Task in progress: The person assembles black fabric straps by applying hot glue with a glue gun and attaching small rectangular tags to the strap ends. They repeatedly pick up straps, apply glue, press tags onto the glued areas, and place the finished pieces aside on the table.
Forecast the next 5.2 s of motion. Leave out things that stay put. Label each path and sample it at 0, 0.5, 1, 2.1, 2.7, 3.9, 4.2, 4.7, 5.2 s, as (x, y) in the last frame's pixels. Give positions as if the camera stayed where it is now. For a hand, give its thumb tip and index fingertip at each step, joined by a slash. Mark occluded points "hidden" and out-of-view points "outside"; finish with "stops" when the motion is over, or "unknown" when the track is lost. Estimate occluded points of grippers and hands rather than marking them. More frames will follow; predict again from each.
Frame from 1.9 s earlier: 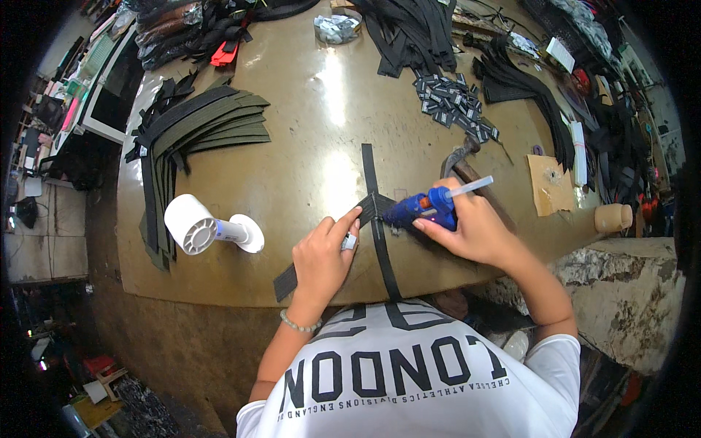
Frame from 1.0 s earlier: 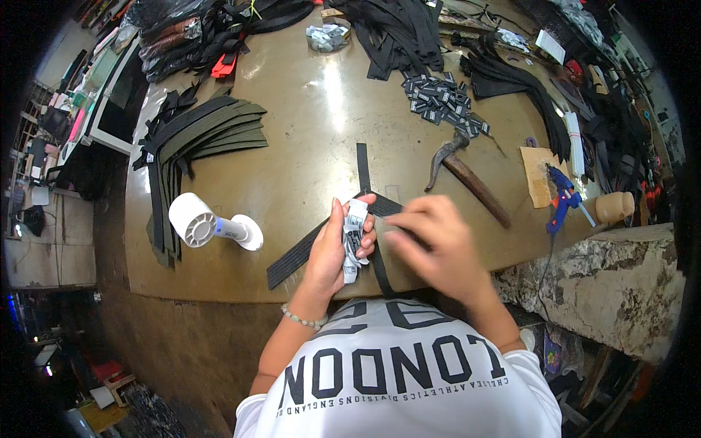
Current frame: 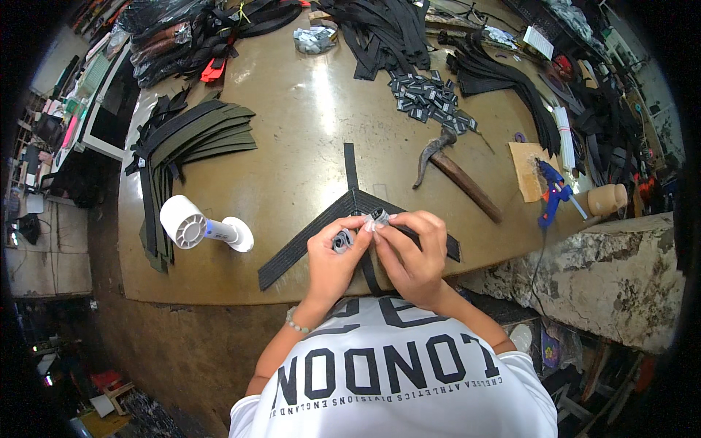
wooden-handled hammer: (455, 173) (455, 173) (455, 173) (455, 173) (455, 173) (447, 171) (365, 201) (474, 184) (467, 185)
bundle of small grey tags: (343, 241) (342, 246) (341, 252) (329, 204) (333, 212) (337, 219) (320, 227) (348, 207) (313, 214)
small rectangular tag: (378, 220) (379, 226) (375, 230) (358, 200) (358, 198) (355, 207) stops
left hand: (371, 227)/(368, 219) (373, 233)/(370, 226) (369, 240)/(365, 236) (348, 199)/(329, 201) (346, 211)/(341, 205) (337, 220)/(341, 194) (322, 227)/(319, 207) (360, 206)/(339, 200) (322, 208)/(319, 196)
right hand: (383, 234)/(386, 221) (392, 234)/(389, 207) (384, 233)/(379, 225) (364, 202)/(373, 207) (363, 204)/(372, 205) (446, 190)/(456, 180) (374, 223)/(393, 224) (470, 198)/(476, 204) (465, 199)/(480, 202)

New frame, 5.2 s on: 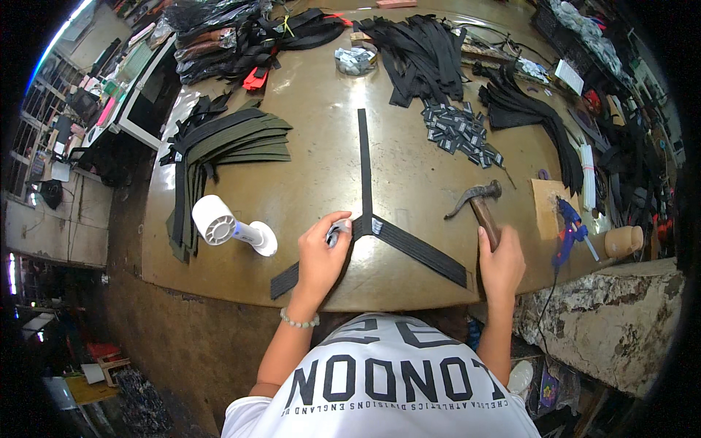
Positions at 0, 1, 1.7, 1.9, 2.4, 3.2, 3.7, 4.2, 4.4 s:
blue hot glue gun: (571, 226) (571, 226) (571, 226) (571, 226) (571, 226) (572, 222) (450, 216) (409, 217) (405, 194)
wooden-handled hammer: (485, 219) (476, 213) (476, 207) stops
bundle of small grey tags: (337, 230) (145, 150) (256, 299) (340, 216) (342, 272) (357, 314) stops
small rectangular tag: (377, 226) (167, 144) (182, 151) stops
Y-shaped black strap assembly: (367, 224) (169, 142) (182, 150) stops
narrow black strap: hidden hidden (398, 83) (391, 111) (372, 199) (364, 203) stops
left hand: (346, 225)/(345, 213) (158, 144)/(151, 153) (281, 293)/(287, 279) (359, 210)/(371, 211) (362, 272)/(357, 271) (373, 313)/(367, 295) stops
right hand: (483, 232)/(497, 236) (474, 228)/(488, 229) (397, 88)/(403, 93) (394, 127)/(393, 133) (362, 192)/(363, 203) (558, 231)/(568, 238) (458, 233)/(472, 206) (404, 234)/(414, 208) (398, 217)/(411, 193)

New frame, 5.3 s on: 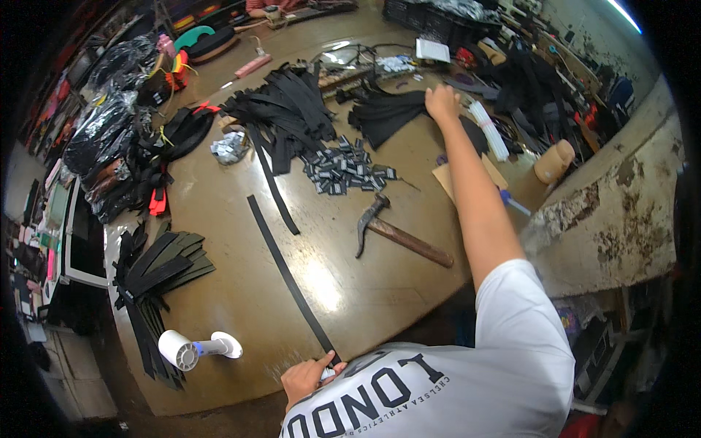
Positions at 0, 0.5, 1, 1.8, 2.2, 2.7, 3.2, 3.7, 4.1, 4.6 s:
blue hot glue gun: (505, 198) (505, 198) (505, 198) (505, 198) (505, 198) (505, 198) (505, 198) (490, 192) (322, 270) (304, 271)
bundle of small grey tags: (328, 374) (335, 371) (337, 370) (341, 369) (340, 369) (298, 323) (299, 312) stops
wide V-shaped black strap: (440, 104) (444, 99) (441, 97) (288, 299) (296, 297) (295, 300) (301, 297) stops
right hand: (427, 92)/(435, 95) (440, 97)/(442, 97) (437, 101)/(447, 92) (305, 289)/(301, 275) (310, 296)/(304, 284) (307, 297)/(307, 290) (358, 293)/(362, 281) (482, 191)/(496, 182) (342, 269)/(342, 239) (317, 274)/(323, 244)

